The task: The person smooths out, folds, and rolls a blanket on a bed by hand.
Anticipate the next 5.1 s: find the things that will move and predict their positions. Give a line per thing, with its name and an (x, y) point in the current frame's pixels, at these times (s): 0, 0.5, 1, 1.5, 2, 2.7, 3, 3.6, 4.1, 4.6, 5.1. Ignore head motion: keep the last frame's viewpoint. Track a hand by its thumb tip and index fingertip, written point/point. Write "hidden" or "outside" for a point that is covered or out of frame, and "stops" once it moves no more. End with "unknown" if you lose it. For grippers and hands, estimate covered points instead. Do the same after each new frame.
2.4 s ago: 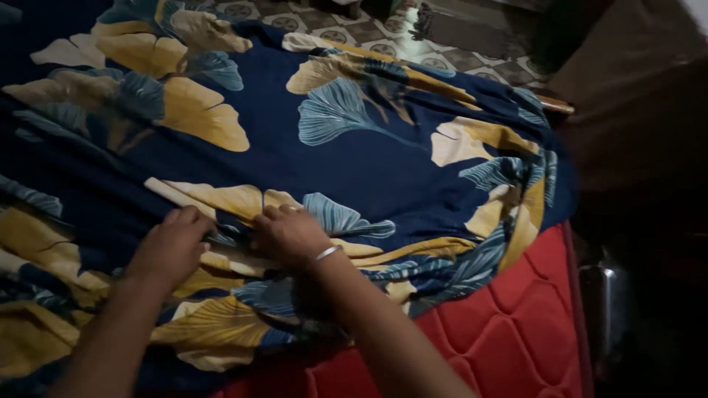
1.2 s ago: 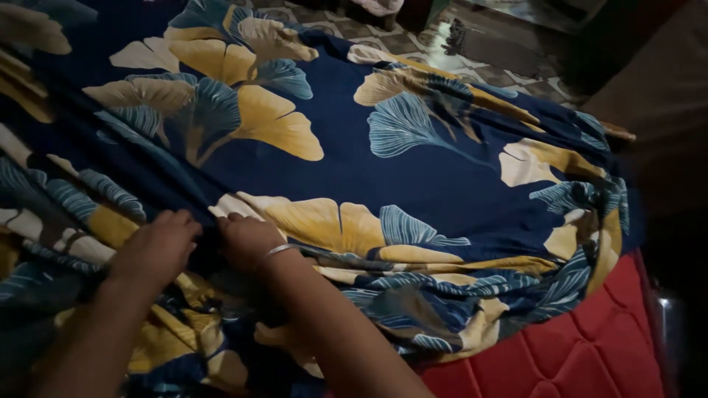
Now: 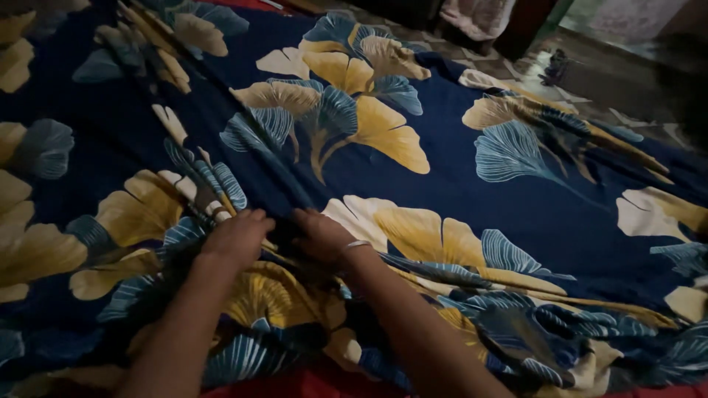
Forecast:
navy blanket with ginkgo leaf print: (332, 193) (337, 193) (324, 196) (306, 194) (312, 202) (307, 206) (306, 203) (318, 200) (317, 207) (321, 208) (330, 206)
left hand: (252, 239)/(270, 228) (255, 247)/(267, 235) (218, 264)/(236, 228) (216, 266)/(222, 246) (234, 265)/(225, 268) (202, 278)/(194, 269) (217, 288)/(214, 273) (204, 313)/(203, 302) (144, 308)/(148, 300) (143, 295)/(143, 292) (248, 263)/(246, 241)
right hand: (296, 243)/(294, 219) (293, 247)/(279, 215) (257, 254)/(249, 227) (254, 280)/(247, 245) (252, 282)/(244, 272) (233, 303)/(217, 285) (243, 284)/(227, 259) (249, 296)/(245, 285) (206, 308)/(208, 301) (204, 332)/(199, 321) (306, 253)/(316, 242)

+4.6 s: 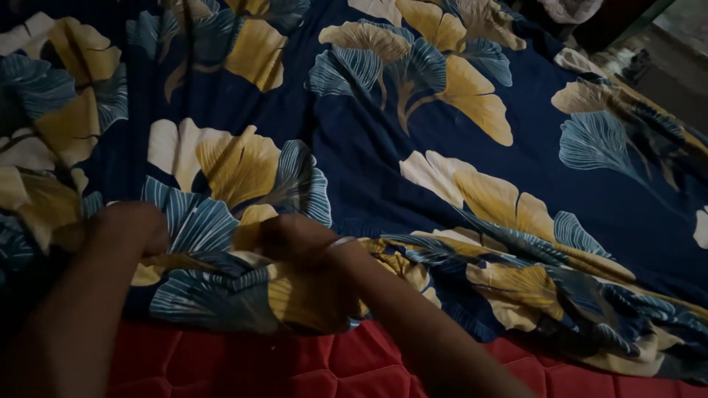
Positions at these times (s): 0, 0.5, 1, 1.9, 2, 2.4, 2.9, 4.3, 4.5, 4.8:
navy blanket with ginkgo leaf print: (376, 160) (384, 160) (372, 156) (365, 151) (363, 151) (366, 160) (377, 171) (389, 181) (394, 180) (399, 179)
left hand: (205, 212)/(203, 211) (300, 201)/(299, 181) (275, 214)/(272, 219) (382, 199)/(381, 185) (370, 202)/(372, 194) (377, 193)/(378, 191) (451, 234)/(441, 227) (467, 253)/(435, 259) (469, 257)/(441, 259) (468, 254)/(444, 257)
right hand: (262, 250)/(256, 241) (355, 200)/(364, 193) (360, 250)/(348, 236) (424, 213)/(426, 199) (418, 215)/(418, 207) (444, 214)/(439, 213) (467, 246)/(461, 233) (460, 264)/(467, 269) (471, 272)/(470, 269) (471, 280)/(471, 266)

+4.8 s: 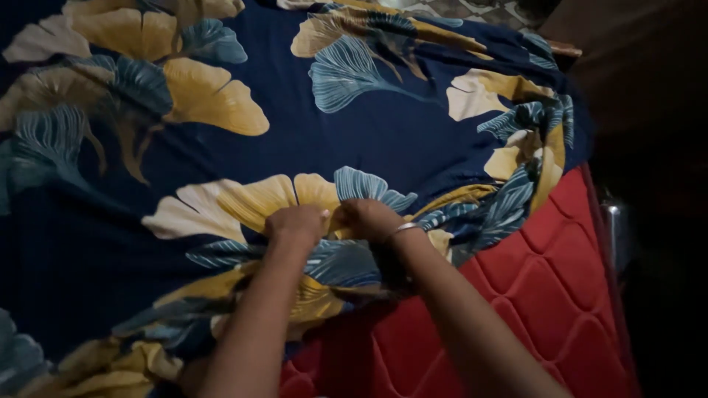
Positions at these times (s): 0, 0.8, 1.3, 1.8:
navy blanket with ginkgo leaf print: (221, 166) (265, 159) (261, 151) (265, 152)
left hand: (325, 212)/(308, 224) (425, 187)/(418, 181) (436, 210)/(422, 207) (440, 220)/(434, 214)
right hand: (340, 233)/(336, 220) (439, 182)/(446, 165) (446, 206)/(456, 161) (451, 208)/(468, 200)

